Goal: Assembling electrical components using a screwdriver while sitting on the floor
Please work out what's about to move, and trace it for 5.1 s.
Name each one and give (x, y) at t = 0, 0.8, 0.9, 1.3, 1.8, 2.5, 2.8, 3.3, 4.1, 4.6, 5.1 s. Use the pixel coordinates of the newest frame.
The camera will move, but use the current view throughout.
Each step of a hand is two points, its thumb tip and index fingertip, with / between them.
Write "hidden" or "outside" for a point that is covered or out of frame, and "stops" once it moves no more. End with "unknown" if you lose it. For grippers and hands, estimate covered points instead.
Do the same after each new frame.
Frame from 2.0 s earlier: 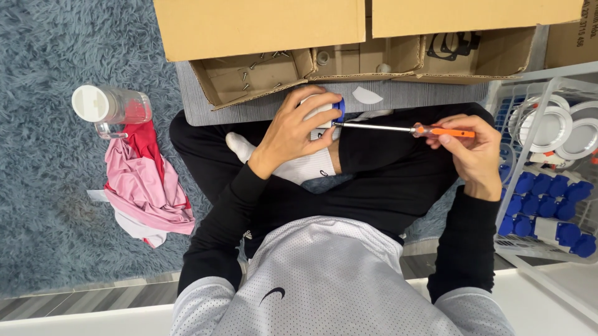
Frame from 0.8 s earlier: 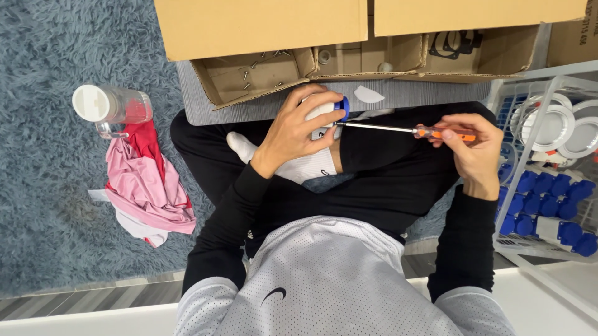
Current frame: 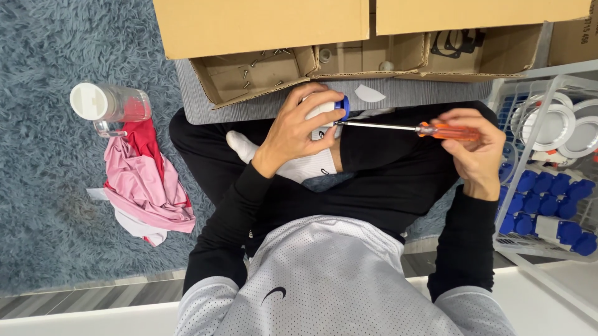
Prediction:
orange-handled screwdriver: (419, 130) (416, 131) (416, 129) (416, 128) (417, 130) (431, 129) (436, 129) (438, 123) (431, 129) (422, 132) (420, 131)
left hand: (335, 121)/(343, 114) (331, 120)/(342, 114) (332, 120)/(341, 113) (336, 120)/(341, 115) (332, 119)/(341, 116) (341, 118)/(345, 113) (335, 122)/(337, 115) (323, 119)/(307, 112) (328, 123)/(329, 107) (337, 124)/(338, 112) (333, 122)/(340, 112)
right hand: (444, 142)/(450, 122) (447, 124)/(442, 122) (443, 131)/(447, 123) (444, 125)/(440, 121) (446, 125)/(440, 124) (460, 137)/(463, 130) (469, 138)/(472, 129) (466, 138)/(473, 126) (477, 135)/(472, 130) (465, 135)/(462, 131) (462, 131)/(457, 127)

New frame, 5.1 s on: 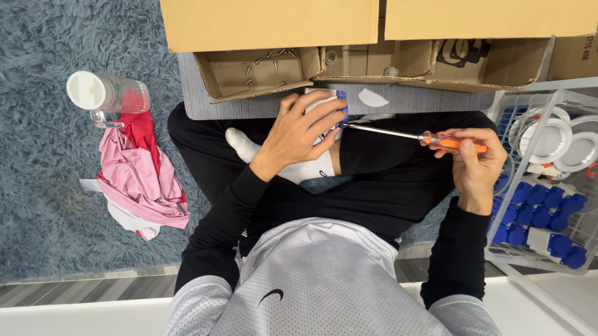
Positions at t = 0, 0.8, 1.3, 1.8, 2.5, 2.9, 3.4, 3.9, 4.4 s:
left hand: (337, 124)/(344, 114) (337, 124)/(348, 114) (336, 125)/(346, 115) (337, 125)/(347, 115) (335, 126)/(345, 118) (334, 126)/(344, 119) (336, 125)/(344, 120) (346, 123)/(343, 116) (338, 133)/(348, 130)
right hand: (464, 140)/(458, 136) (447, 138)/(440, 135) (457, 141)/(438, 128) (440, 144)/(452, 134) (435, 147)/(444, 131) (438, 136)/(439, 126) (450, 126)/(433, 123) (452, 140)/(449, 133) (454, 143)/(450, 134)

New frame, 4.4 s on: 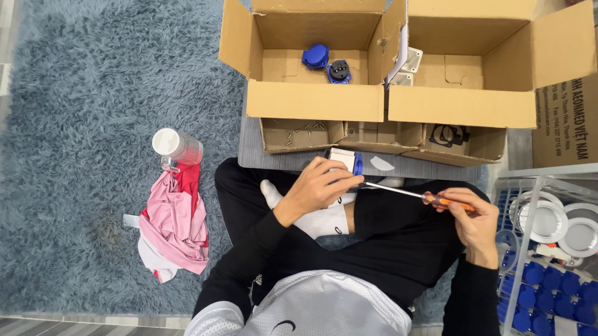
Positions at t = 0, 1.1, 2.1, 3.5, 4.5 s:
orange-handled screwdriver: (424, 197) (456, 201) (447, 191) (418, 168) (418, 169)
left hand: (353, 181)/(361, 178) (336, 203)/(339, 193) (361, 181)/(360, 180) (335, 162)/(338, 160) (355, 186)/(366, 165)
right hand: (449, 203)/(445, 197) (488, 213)/(483, 210) (470, 199)/(470, 195) (431, 176)/(441, 171) (438, 178)/(445, 174)

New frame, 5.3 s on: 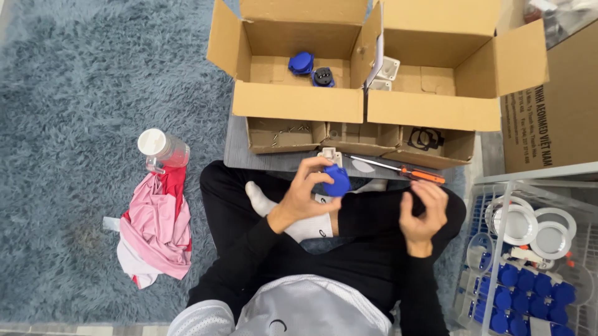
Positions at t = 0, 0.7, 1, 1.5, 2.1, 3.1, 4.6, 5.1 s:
orange-handled screwdriver: (401, 170) (401, 170) (401, 170) (401, 170) (398, 169) (378, 197) (365, 203) (371, 200)
blue socket with flip lid: (335, 181) (343, 216) (337, 217) (300, 190) (295, 188) (303, 181) (303, 179) (307, 179)
black rubber gasket: hidden hidden (347, 211) (434, 161) (423, 139) stops
left hand: (339, 196)/(333, 180) (346, 232)/(345, 197) (344, 234)/(342, 203) (302, 201)/(295, 178) (281, 186)/(295, 172) (284, 175)/(301, 165) (298, 169)/(311, 166) (299, 170)/(313, 167)
right hand: (405, 191)/(411, 187) (354, 201)/(349, 198) (354, 206)/(352, 203) (454, 157)/(455, 158) (388, 180)/(388, 170) (378, 198)/(367, 185) (349, 197)/(341, 194) (352, 192)/(337, 190)

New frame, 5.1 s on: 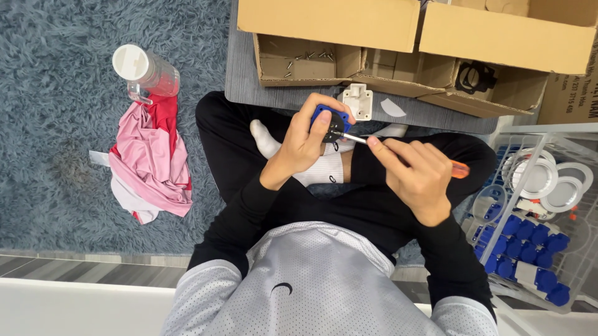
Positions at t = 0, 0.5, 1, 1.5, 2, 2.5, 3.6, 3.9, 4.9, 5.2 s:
orange-handled screwdriver: (402, 152) (385, 155) (399, 154) (371, 163) (316, 214) (313, 192) stops
blue socket with flip lid: (331, 124) (323, 124) (322, 119) (310, 123) (268, 126) (313, 147) (361, 133) (339, 137) (346, 133) (349, 130)
left hand: (327, 114)/(342, 110) (319, 114)/(334, 109) (316, 104)/(333, 106) (303, 113)/(320, 107) (284, 135)/(271, 107) (324, 146)/(322, 125) (353, 115)/(376, 120) (330, 119)/(349, 133) (333, 114)/(351, 116) (340, 120)/(360, 113)
right hand: (388, 144)/(369, 141) (369, 148)/(355, 142) (376, 144)/(354, 139) (350, 161)/(339, 152) (296, 220)/(298, 221) (334, 174)/(337, 158) (383, 135)/(369, 114) (369, 104)/(354, 119) (339, 145)/(357, 111) (340, 143)/(356, 109)

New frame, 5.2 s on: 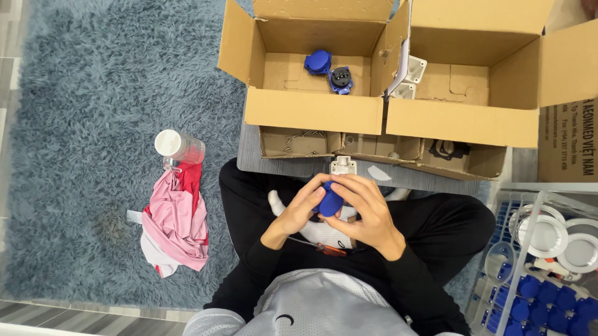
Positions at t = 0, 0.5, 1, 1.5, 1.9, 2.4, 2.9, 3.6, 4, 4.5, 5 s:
blue socket with flip lid: (330, 199) (324, 197) (325, 199) (325, 201) (329, 207) (333, 213) (340, 213) (331, 208) (328, 195) (333, 194) (336, 194)
left hand: (323, 190)/(342, 183) (317, 193)/(335, 178) (318, 194)/(335, 178) (318, 195)/(337, 182) (322, 194)/(341, 189) (326, 201)/(344, 205) (333, 205)/(344, 221) (322, 205)/(339, 185) (335, 211)/(334, 173) (337, 209)/(330, 173) (335, 207)/(333, 178)
right hand: (322, 210)/(330, 184) (320, 213)/(329, 184) (319, 214)/(329, 186) (317, 213)/(325, 187) (316, 214)/(324, 188) (344, 230)/(335, 197) (374, 187)/(352, 194) (317, 219)/(332, 193) (336, 214)/(345, 185) (348, 195)/(348, 176) (356, 195)/(350, 179)

